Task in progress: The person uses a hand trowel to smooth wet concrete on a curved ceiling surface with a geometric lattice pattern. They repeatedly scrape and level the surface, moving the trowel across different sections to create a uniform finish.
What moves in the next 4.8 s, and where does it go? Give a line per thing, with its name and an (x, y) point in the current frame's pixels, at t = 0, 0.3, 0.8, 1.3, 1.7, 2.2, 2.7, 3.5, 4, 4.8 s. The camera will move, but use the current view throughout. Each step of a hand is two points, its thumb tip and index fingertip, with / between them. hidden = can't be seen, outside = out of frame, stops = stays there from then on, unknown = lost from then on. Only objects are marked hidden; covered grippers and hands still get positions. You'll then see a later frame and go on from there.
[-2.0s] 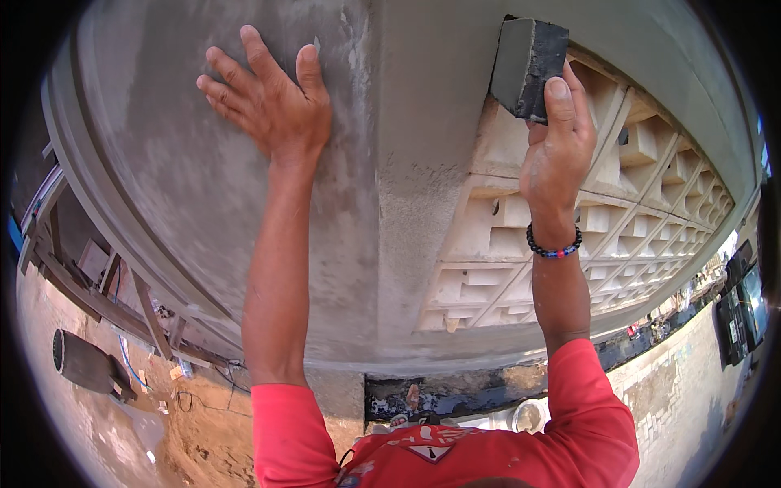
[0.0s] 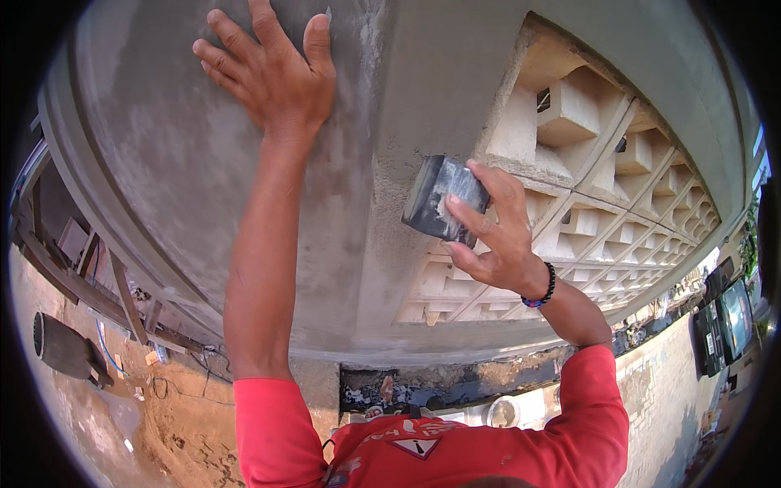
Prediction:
dark rectangular sponge float: (445, 200) (563, 88) (553, 63) (532, 111) (490, 191) (498, 88) (422, 163) (442, 111) (556, 87) (514, 143)
left hand: (331, 21)/outside (309, 27)/outside (310, 25)/outside (310, 19)/outside unknown
right hand: (462, 226)/(470, 181) (599, 110)/(579, 74) (588, 80)/(570, 49) (547, 127)/(547, 97) (492, 215)/(506, 176) (476, 124)/(504, 75) (415, 195)/(410, 166) (437, 153)/(436, 116) (592, 110)/(574, 78) (523, 161)/(529, 128)

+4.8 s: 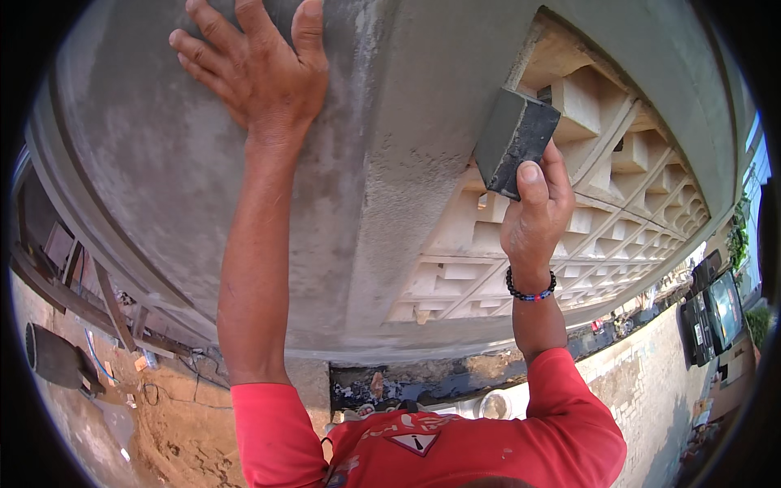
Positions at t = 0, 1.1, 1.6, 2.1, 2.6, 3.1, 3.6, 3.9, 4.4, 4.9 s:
dark rectangular sponge float: (516, 143) outside (439, 71) outside outside outside outside outside outside (524, 12)
left hand: (300, 13)/outside (322, 11)/outside unknown
right hand: (528, 163)/(531, 127) (469, 36)/outside (464, 106)/(417, 77) (522, 3)/outside outside (509, 2)/outside outside outside (468, 25)/outside (527, 55)/(499, 12)

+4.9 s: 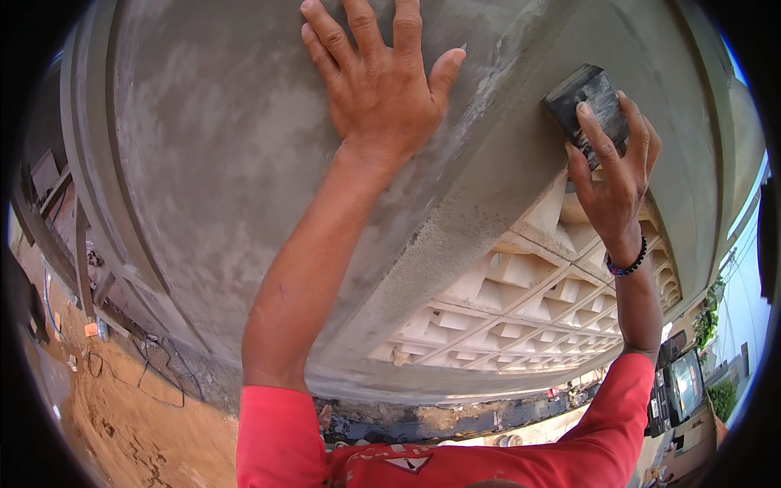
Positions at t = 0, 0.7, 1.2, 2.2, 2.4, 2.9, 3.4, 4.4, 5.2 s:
dark rectangular sponge float: (588, 115) (558, 137) (482, 176) (426, 358) (424, 356) (543, 172) (474, 148) (473, 211) (461, 210)
left hand: (448, 52)/outside (441, 42)/outside (434, 51)/outside (414, 394)/(401, 337) (428, 387)/(400, 324) (552, 224)/(528, 103) (491, 173)/(464, 105) (477, 226)/(466, 183) (471, 221)/(466, 180)
right hand: (575, 146)/(576, 113) (549, 170)/(542, 142) (483, 210)/(463, 191) (452, 345)/(420, 348) (445, 337)/(416, 343) (448, 350)/(418, 349) (433, 368)/(412, 367) (412, 385)/(401, 380) (411, 395)/(404, 385)

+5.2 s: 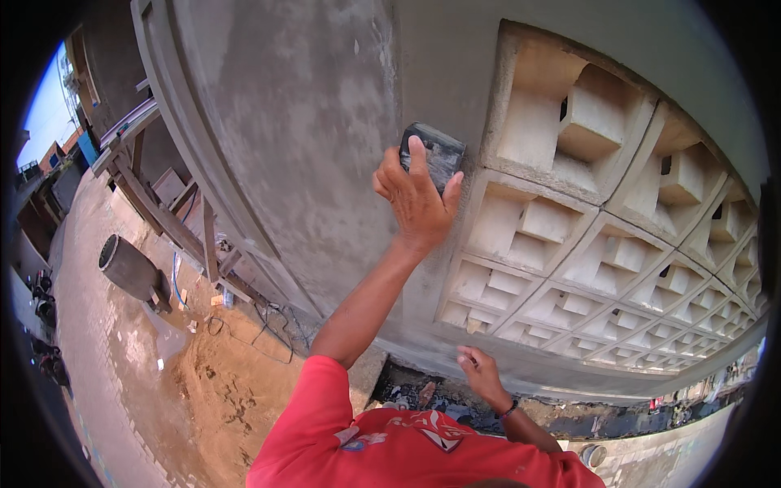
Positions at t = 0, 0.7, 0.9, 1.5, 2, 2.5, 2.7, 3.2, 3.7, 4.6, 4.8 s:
dark rectangular sponge float: (432, 157) (442, 129) (445, 121) (436, 28) outside (472, 1) outside (449, 6) outside (423, 16) (456, 124)
left hand: (459, 168)/(416, 131) outside (470, 150)/(433, 104) (468, 58)/(423, 3) outside (485, 23)/outside outside (476, 32)/outside outside (461, 47)/outside (473, 146)/(441, 96)
right hand: (460, 358)/(459, 348) (456, 359)/(458, 348) (451, 362)/(453, 350) (444, 362)/(446, 349) (448, 361)/(451, 347) (450, 362)/(453, 350) (450, 364)/(452, 352) (449, 362)/(451, 349) (451, 361)/(454, 350) (447, 375)/(449, 364) (447, 374)/(450, 363)

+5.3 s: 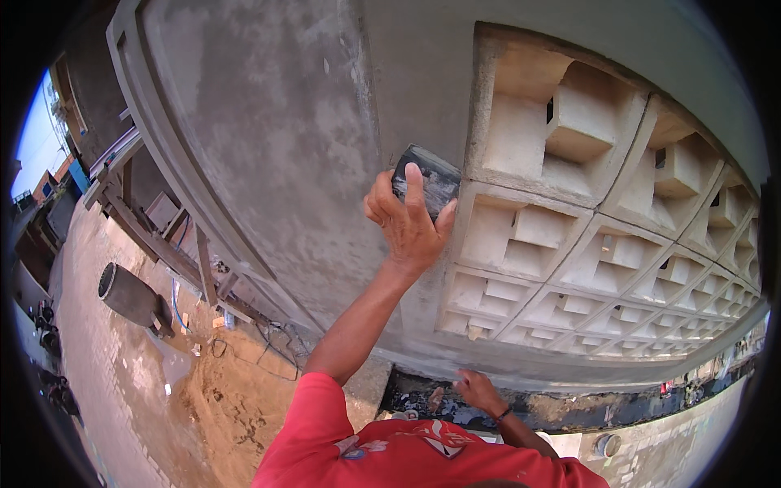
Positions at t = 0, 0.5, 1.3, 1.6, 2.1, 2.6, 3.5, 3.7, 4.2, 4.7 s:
dark rectangular sponge float: (426, 182) (414, 156) (413, 163) (427, 196) (417, 167) (423, 153) (333, 153) (317, 108) (310, 119) (301, 31)
left hand: (453, 188)/(412, 151) (446, 164)/(394, 129) (445, 175)/(391, 144) (454, 202)/(409, 173) (451, 174)/(395, 145) (458, 157)/(397, 127) (281, 156)/(333, 130) (266, 108)/(314, 86) (320, 162)/(288, 87) (314, 59)/outside
right hand: (456, 384)/(457, 373) (461, 385)/(462, 373) (462, 389)/(462, 379) (462, 390)/(462, 381) (466, 384)/(468, 372) (472, 387)/(473, 376) (471, 391)/(474, 379) stops

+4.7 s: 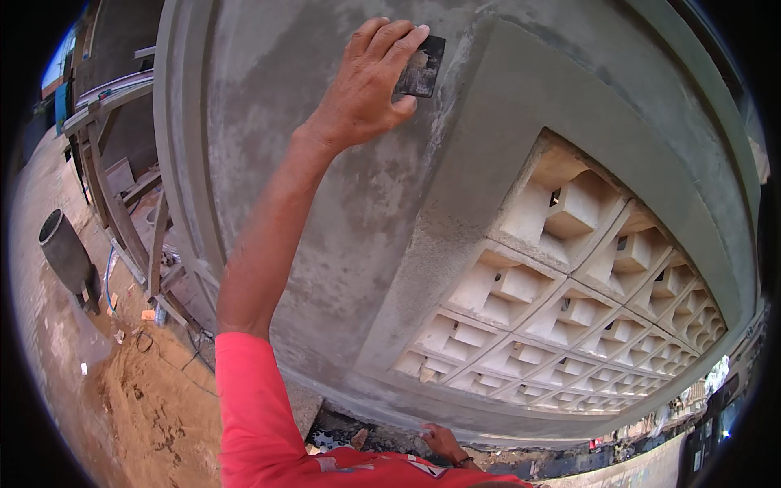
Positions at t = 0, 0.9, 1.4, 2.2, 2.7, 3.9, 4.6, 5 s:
dark rectangular sponge float: (415, 65) (467, 40) (460, 63) (421, 146) (456, 87) (460, 68) (425, 143) (481, 17)
left hand: (406, 93)/(426, 31) (453, 48)/(478, 2) (446, 79)/(472, 34) (406, 160)/(437, 117) (437, 103)/(464, 67) (439, 83)/(468, 43) (403, 165)/(431, 120) (456, 34)/outside
right hand: (419, 434)/(421, 425) (415, 434)/(416, 427) (410, 431)/(413, 423) (412, 433)/(415, 424) (417, 442)/(419, 435) (424, 445)/(426, 437) stops

